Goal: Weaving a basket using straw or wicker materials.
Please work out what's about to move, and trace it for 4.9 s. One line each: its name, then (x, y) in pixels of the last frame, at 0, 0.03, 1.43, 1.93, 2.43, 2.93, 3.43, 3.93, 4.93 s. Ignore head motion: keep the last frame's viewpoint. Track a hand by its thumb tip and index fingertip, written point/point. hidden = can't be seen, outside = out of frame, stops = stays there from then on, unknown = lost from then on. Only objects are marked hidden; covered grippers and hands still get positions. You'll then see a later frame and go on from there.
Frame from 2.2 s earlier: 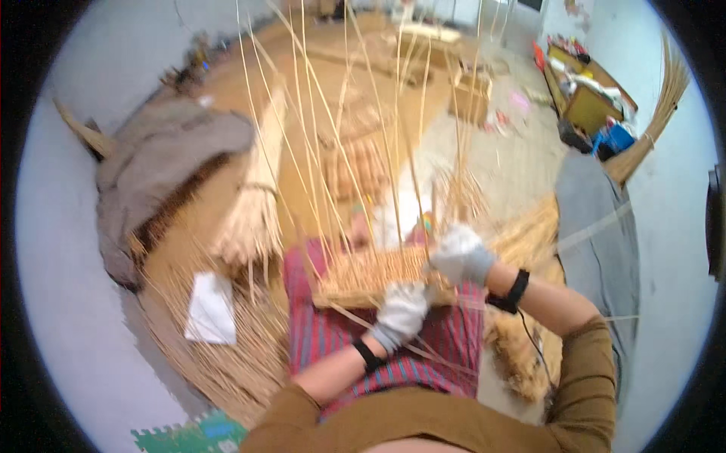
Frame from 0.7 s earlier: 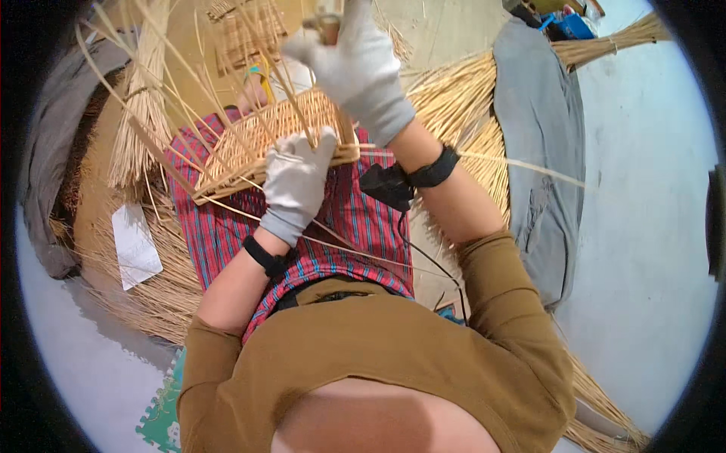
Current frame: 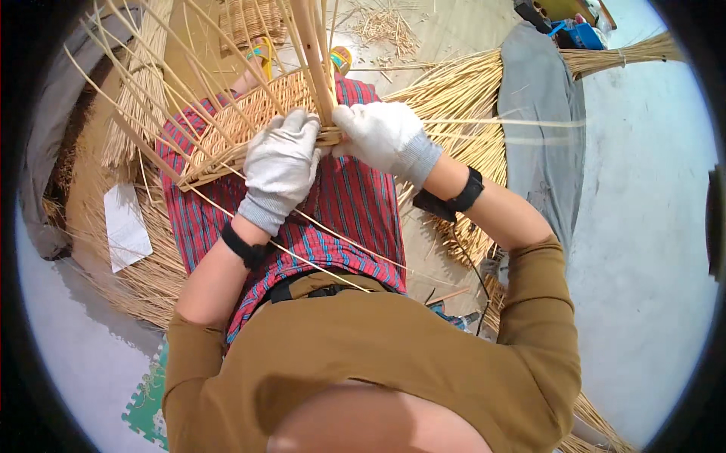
partly woven wicker basket: (259, 125) (259, 123) (275, 145) (279, 126) (286, 133) (277, 134) (268, 139) (278, 129) (281, 132)
left hand: (315, 150)/(315, 117) (316, 147)/(314, 113) (290, 217)/(270, 189) (225, 155)/(221, 137) (234, 158)/(233, 142) (238, 155)/(230, 146) (239, 156)/(233, 149) (228, 152)/(229, 149) (227, 166)/(229, 151)
right hand: (343, 144)/(348, 126) (346, 143)/(349, 126) (350, 124)/(353, 104) (291, 177)/(293, 146) (202, 108)/(186, 75) (267, 144)/(258, 107) (164, 82)/(148, 75) (347, 117)/(354, 114) (324, 210)/(332, 202)

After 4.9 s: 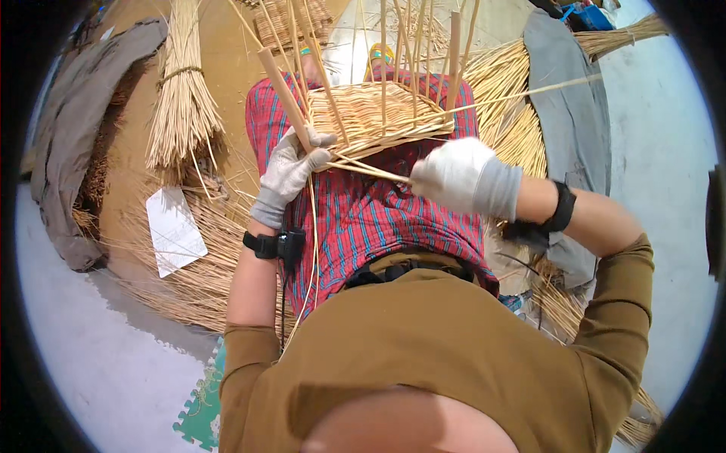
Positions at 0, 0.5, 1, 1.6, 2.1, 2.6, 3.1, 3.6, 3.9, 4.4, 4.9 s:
partly woven wicker basket: (378, 118) (374, 117) (363, 116) (349, 122) (350, 114) (352, 115) (336, 117) (338, 114) (339, 117) (346, 116) (330, 115)
left hand: (326, 149)/(320, 136) (336, 134)/(319, 136) (330, 120)/(314, 132) (309, 114)/(311, 125) (342, 136)/(359, 104) (346, 138)/(359, 105) (340, 135)/(349, 108) (379, 131)/(385, 110) (373, 134)/(373, 121) (375, 139)/(378, 88) (356, 134)/(367, 106)
right hand: (427, 187)/(431, 180) (406, 66)/(409, 44) (409, 103)/(395, 85) (363, 146)/(362, 96) (381, 130)/(378, 105) (398, 72)/(395, 42) (318, 88)/(320, 95) (324, 5)/outside (343, 31)/(343, 10) (382, 27)/outside (358, 74)/(374, 47)

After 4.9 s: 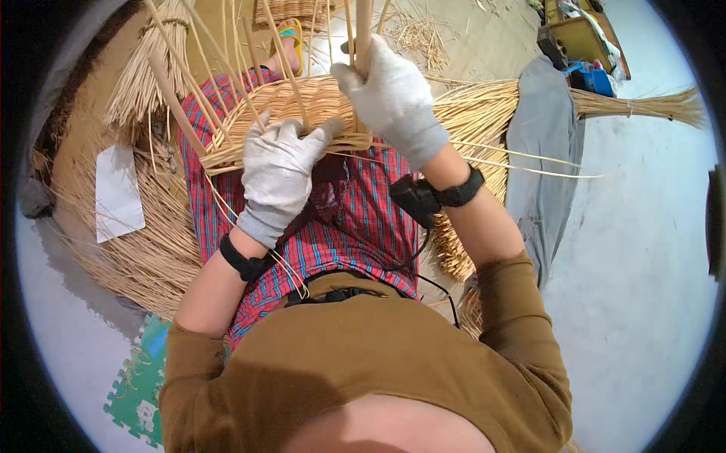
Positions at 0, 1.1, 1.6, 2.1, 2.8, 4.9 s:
partly woven wicker basket: (289, 122) (294, 116) (294, 115) (325, 147) (323, 130) (347, 133)
left hand: (312, 148)/(333, 121) (351, 144)/(344, 122) (339, 139)/(326, 122) (313, 206)/(305, 172) (258, 142)/(259, 126) (298, 138)/(272, 135)
right hand: (333, 83)/(361, 56) (389, 143)/(377, 116) (373, 141)/(395, 103) (397, 173)/(396, 159) (317, 172)/(316, 140) (275, 101)/(253, 42)

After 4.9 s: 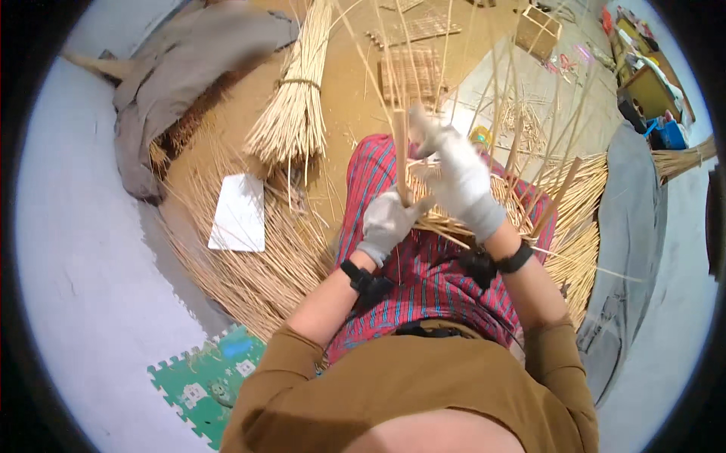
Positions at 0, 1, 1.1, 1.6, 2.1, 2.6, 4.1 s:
partly woven wicker basket: (471, 204) (456, 196) (455, 195) (452, 196) (456, 201) (447, 197) (460, 204)
left hand: (434, 203)/(410, 198) (438, 227)/(453, 208) (439, 225)/(453, 206) (444, 218)/(462, 189) (440, 219)/(459, 195) (463, 219)/(465, 213) (475, 226)/(491, 209)
right hand: (426, 170)/(417, 124) (453, 219)/(454, 194) (458, 218)/(457, 195) (471, 140)/(468, 106) (500, 188)/(501, 178) (464, 151)/(466, 140) (503, 172)/(538, 136)

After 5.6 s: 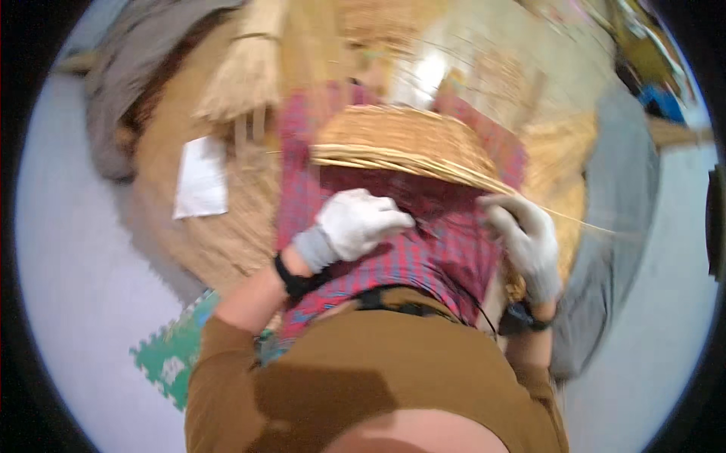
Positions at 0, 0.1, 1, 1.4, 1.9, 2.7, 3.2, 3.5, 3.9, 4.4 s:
long thin wicker strand: hidden hidden (255, 131) (258, 149) hidden hidden hidden hidden (253, 133) (252, 141)
left hand: (393, 229)/(405, 222) (371, 197)/(378, 186) (264, 169)/(272, 171) (272, 191)/(283, 194) (247, 129)/(251, 133) (255, 129)/(257, 126) (241, 129)/(253, 129) (249, 132)/(254, 133) (256, 150)/(252, 154) (268, 183)/(267, 183)
right hand: (492, 208)/(489, 201) (476, 192)/(481, 164) (459, 176)/(463, 165) (458, 177)/(462, 166) (462, 183)/(465, 170) (470, 194)/(473, 181) (469, 195)/(478, 186) (467, 195)/(478, 187) (465, 199)/(473, 187) (467, 182)/(472, 167)

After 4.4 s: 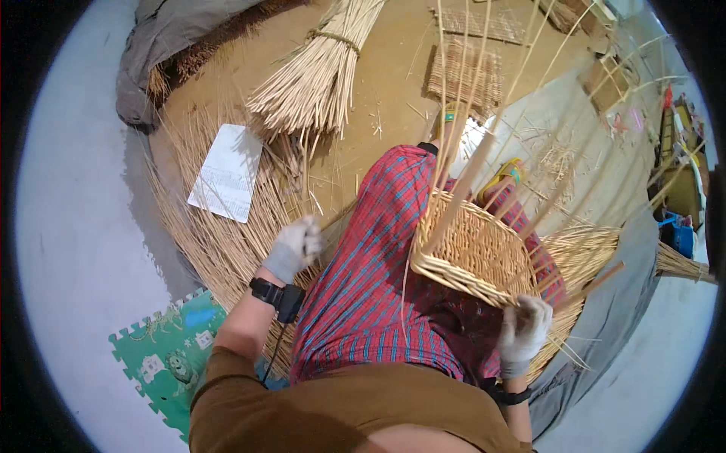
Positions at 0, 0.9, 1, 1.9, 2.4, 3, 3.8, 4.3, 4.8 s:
partly woven wicker basket: (474, 249) (498, 284) (487, 270) (482, 267) (486, 271) (478, 265) (481, 268) (490, 271) (489, 267)
long thin wicker strand: (306, 170) (569, 368) (563, 366) (551, 371) (551, 350) (568, 210) hidden hidden hidden
left hand: (310, 223)/(310, 223) (492, 322)/(499, 310) (476, 309)/(485, 298) (458, 322)/(473, 318) (466, 341)/(470, 327) (481, 291)/(516, 276) (501, 301)/(511, 295) (502, 293)/(543, 280) (514, 292)/(522, 282)
right hand: (511, 312)/(521, 304) (569, 366)/(569, 361) (560, 360)/(562, 356) (534, 351)/(535, 345) (516, 318)/(512, 316) (552, 215)/(617, 189) (530, 272)/(568, 260) (576, 250)/(615, 225) (525, 301)/(544, 295)

